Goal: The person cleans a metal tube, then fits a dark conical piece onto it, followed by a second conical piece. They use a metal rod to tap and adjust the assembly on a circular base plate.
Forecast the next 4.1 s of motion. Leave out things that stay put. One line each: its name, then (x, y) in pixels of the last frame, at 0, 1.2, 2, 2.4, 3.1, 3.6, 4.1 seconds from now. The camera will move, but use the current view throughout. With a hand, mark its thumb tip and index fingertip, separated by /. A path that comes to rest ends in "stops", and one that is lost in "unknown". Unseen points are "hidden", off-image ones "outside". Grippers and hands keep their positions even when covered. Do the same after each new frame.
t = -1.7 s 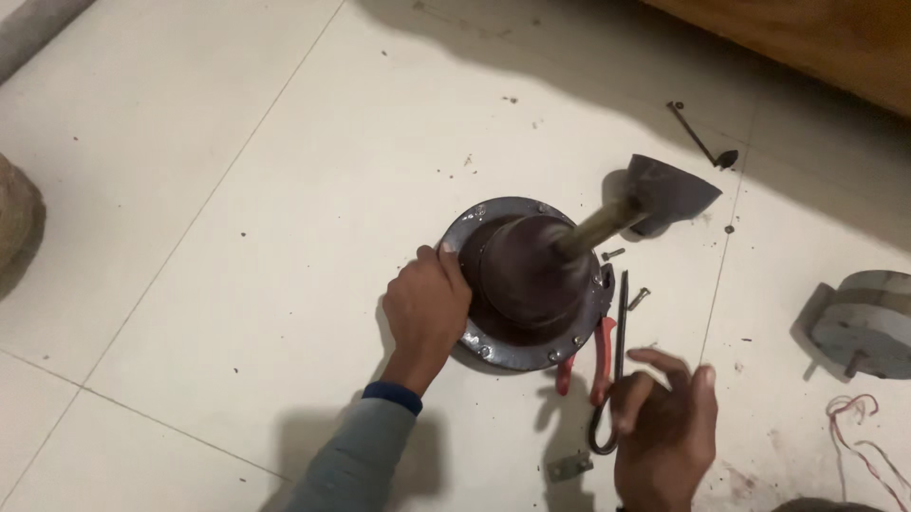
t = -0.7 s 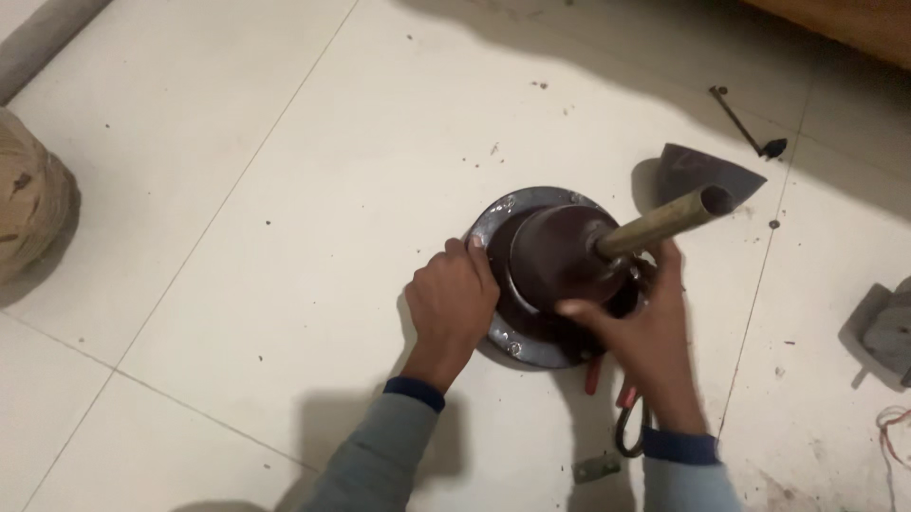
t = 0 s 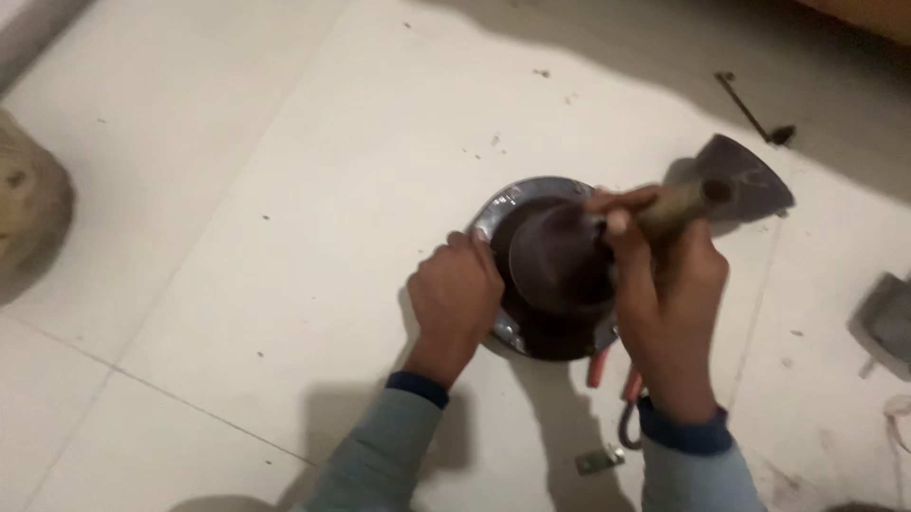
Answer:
dark round fan motor assembly with cone cover and metal tube: (558, 266) (558, 269) (565, 268) (565, 274) (567, 297) (566, 302) (557, 298)
right hand: (606, 217)/(602, 207) (613, 234)/(609, 230) (651, 352)/(629, 336) (740, 355)/(647, 353) (773, 295)/(688, 296) (779, 330)/(731, 272) (647, 312)/(640, 275)

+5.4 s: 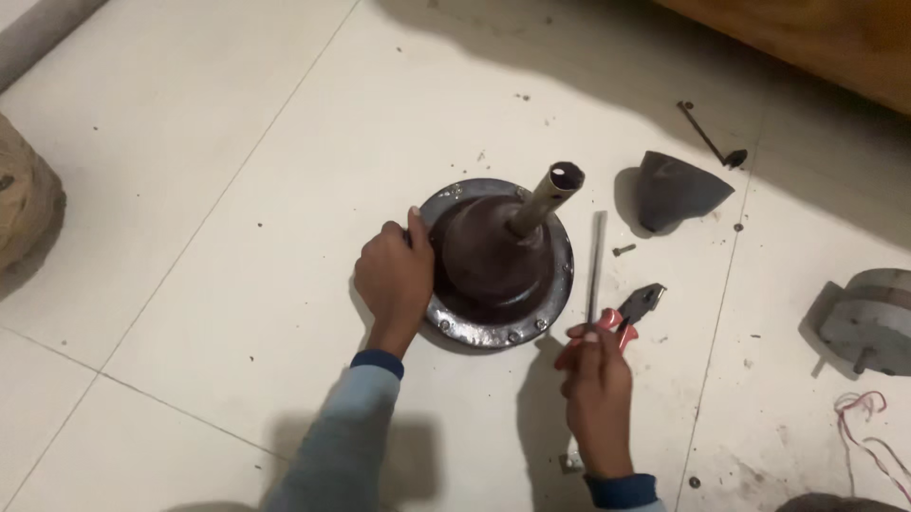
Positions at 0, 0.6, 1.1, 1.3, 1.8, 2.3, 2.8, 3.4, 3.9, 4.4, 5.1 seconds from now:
dark round fan motor assembly with cone cover and metal tube: (492, 260) (493, 254) (483, 249) (484, 249) (485, 250) (480, 248) (479, 248) (480, 251) (476, 252) (497, 259) (512, 264)
dark metal rod with loop handle: (592, 306) (610, 308) (560, 308) (594, 293) (592, 295) (568, 297) (575, 297) (545, 311) (550, 311) (558, 311) (608, 309)
left hand: (415, 211)/(409, 250) (416, 221)/(404, 252) (411, 197)/(400, 229) (407, 221)/(395, 247) (409, 225)/(397, 250) (404, 219)/(388, 249) (397, 216)/(385, 253) (393, 211)/(381, 238) (381, 216)/(384, 254) (413, 221)/(406, 253) (446, 237)/(430, 264)
right hand: (580, 335)/(556, 337) (601, 324)/(575, 330) (560, 329)/(538, 338) (586, 322)/(559, 328) (589, 319)/(559, 323) (568, 317)/(544, 322) (567, 316)/(545, 320) (559, 329)/(540, 331) (550, 329)/(531, 338) (568, 331)/(548, 339) (594, 334)/(572, 337)

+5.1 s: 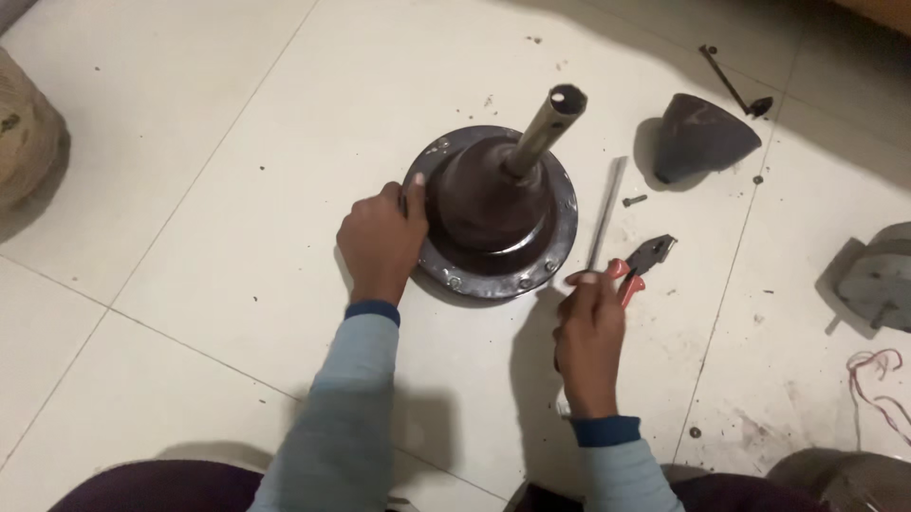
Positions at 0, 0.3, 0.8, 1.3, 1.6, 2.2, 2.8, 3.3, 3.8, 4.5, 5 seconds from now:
dark round fan motor assembly with cone cover and metal tube: (491, 209) (508, 217) (526, 221) (535, 229) (543, 233) (551, 237) (566, 242) (551, 237) (530, 236) (524, 231) (523, 230)
dark metal rod with loop handle: (594, 256) (578, 271) (605, 269) (619, 271) (605, 284) (658, 252) (644, 269) (663, 270) (630, 270) (623, 279) (627, 277)
left hand: (416, 175)/(401, 209) (431, 178)/(414, 207) (460, 192)/(442, 226) (476, 196)/(453, 228) (478, 188)/(456, 218) (498, 207)/(476, 227) (507, 207)/(493, 231) (483, 209)/(474, 233) (469, 190)/(456, 215) (461, 192)/(448, 216) (459, 198)/(445, 209)
right hand: (578, 285)/(555, 290) (584, 291)/(561, 301) (599, 292)/(581, 301) (613, 293)/(589, 306) (607, 298)/(587, 318) (651, 277)/(635, 285) (641, 285)/(629, 294) (658, 284)/(635, 295) (627, 279)/(609, 292) (615, 289)/(600, 300) (619, 287)/(605, 296)

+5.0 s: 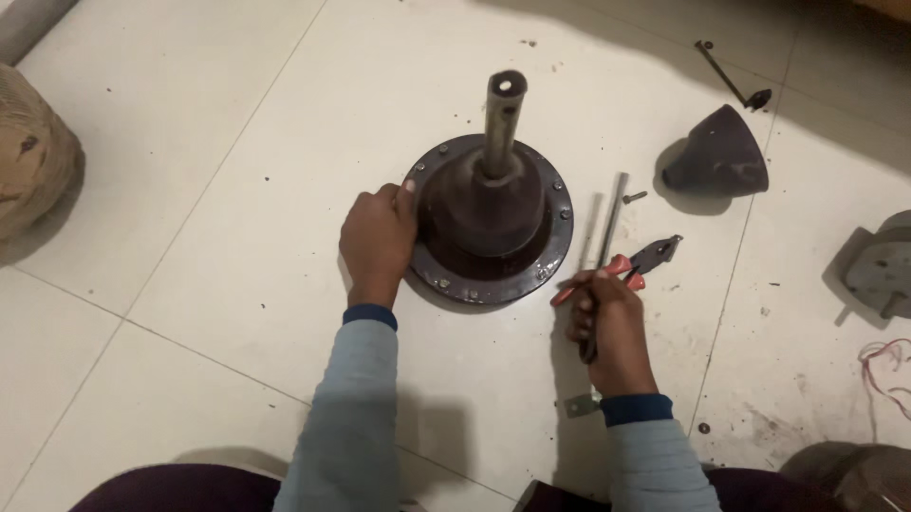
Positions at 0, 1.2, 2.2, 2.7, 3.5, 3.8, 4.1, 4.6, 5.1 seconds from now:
dark metal rod with loop handle: (602, 265) (595, 264) (591, 264) (592, 267) (581, 271) (580, 271) (615, 253) (675, 239) (656, 282)
left hand: (410, 182)/(400, 196) (406, 173)/(405, 194) (406, 170)/(406, 196) (407, 171)/(407, 199) (405, 174)/(402, 203) (403, 174)/(402, 207) (404, 176)/(404, 206) (418, 166)/(408, 184) (414, 166)/(406, 179)
right hand: (594, 276)/(577, 286) (592, 274)/(566, 282) (590, 277)/(565, 283) (587, 283)/(564, 295) (584, 278)/(559, 288) (584, 280)/(561, 294) (598, 277)/(570, 285) (690, 283)/(693, 239) (706, 306)/(695, 298)

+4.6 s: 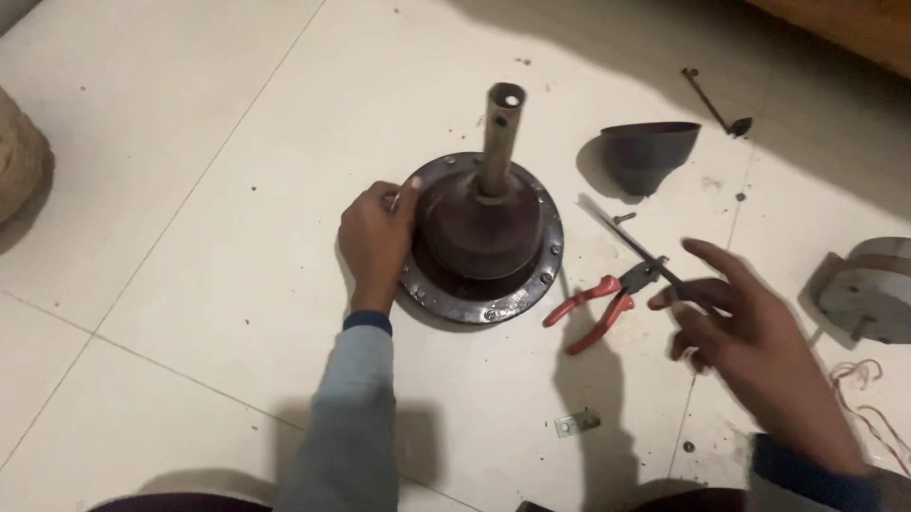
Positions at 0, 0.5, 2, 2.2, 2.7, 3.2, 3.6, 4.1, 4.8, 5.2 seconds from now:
dark metal rod with loop handle: (658, 266) (645, 310) (607, 258) (611, 260) (630, 239) (629, 294) (706, 220) (592, 282) (527, 316) (527, 316)
dark conical canopy cup: (648, 156) (648, 156) (648, 156) (648, 156) (648, 156) (648, 156) (648, 156) (648, 156) (648, 156) (688, 141)
left hand: (413, 184)/(401, 200) (408, 184)/(399, 195) (418, 173)/(409, 195) (423, 172)/(411, 191) (424, 174)/(413, 188) (415, 177)/(407, 193) (382, 177)/(378, 185) (396, 164)/(395, 166) (515, 211)/(497, 174) (519, 209)/(506, 167)
right hand: (671, 309)/(674, 266) (687, 334)/(676, 324) (673, 273)/(658, 277) (682, 273)/(671, 280) (684, 228)/(708, 262) (678, 328)/(647, 326) (679, 261)/(667, 244) (592, 298)/(577, 291) (611, 187)/(651, 112) (655, 175)/(707, 127)

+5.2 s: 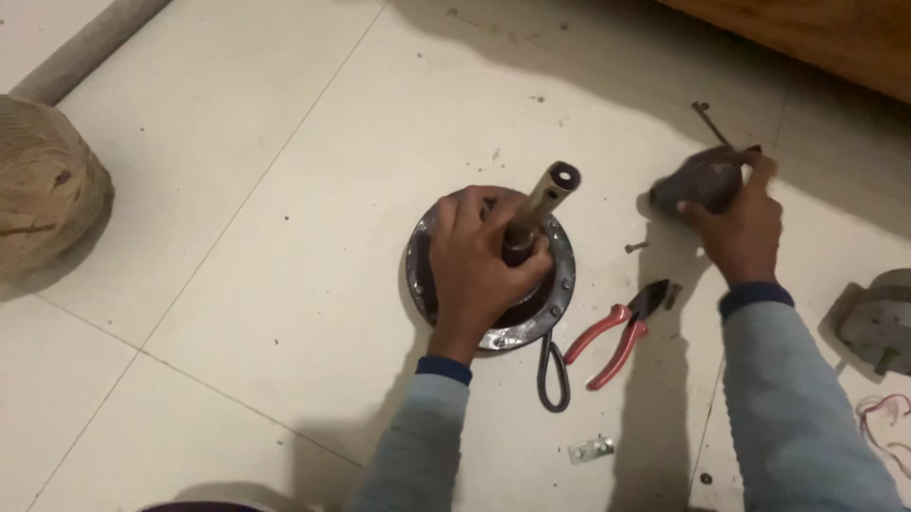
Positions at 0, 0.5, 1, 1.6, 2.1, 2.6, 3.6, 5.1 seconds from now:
dark round fan motor assembly with cone cover and metal tube: (491, 266) (491, 262) (499, 266) (492, 266) (492, 266) (490, 265) (408, 247) (408, 247)
dark conical canopy cup: (702, 183) hidden hidden (520, 127) (465, 133) (453, 150) hidden hidden
left hand: (539, 242)/(527, 203) (539, 266)/(506, 174) (521, 244)/(484, 173) (560, 219)/(557, 179) (564, 212)/(560, 174) (570, 211)/(567, 176) (574, 172)/(604, 128) (462, 179)/(500, 194)
right hand: (675, 207)/(727, 161) (745, 222)/(707, 184) (734, 193)/(753, 154) (731, 144)/(708, 98) (717, 139)/(703, 94) (709, 130)/(680, 77) (761, 202)/(816, 73) (658, 230)/(627, 147)

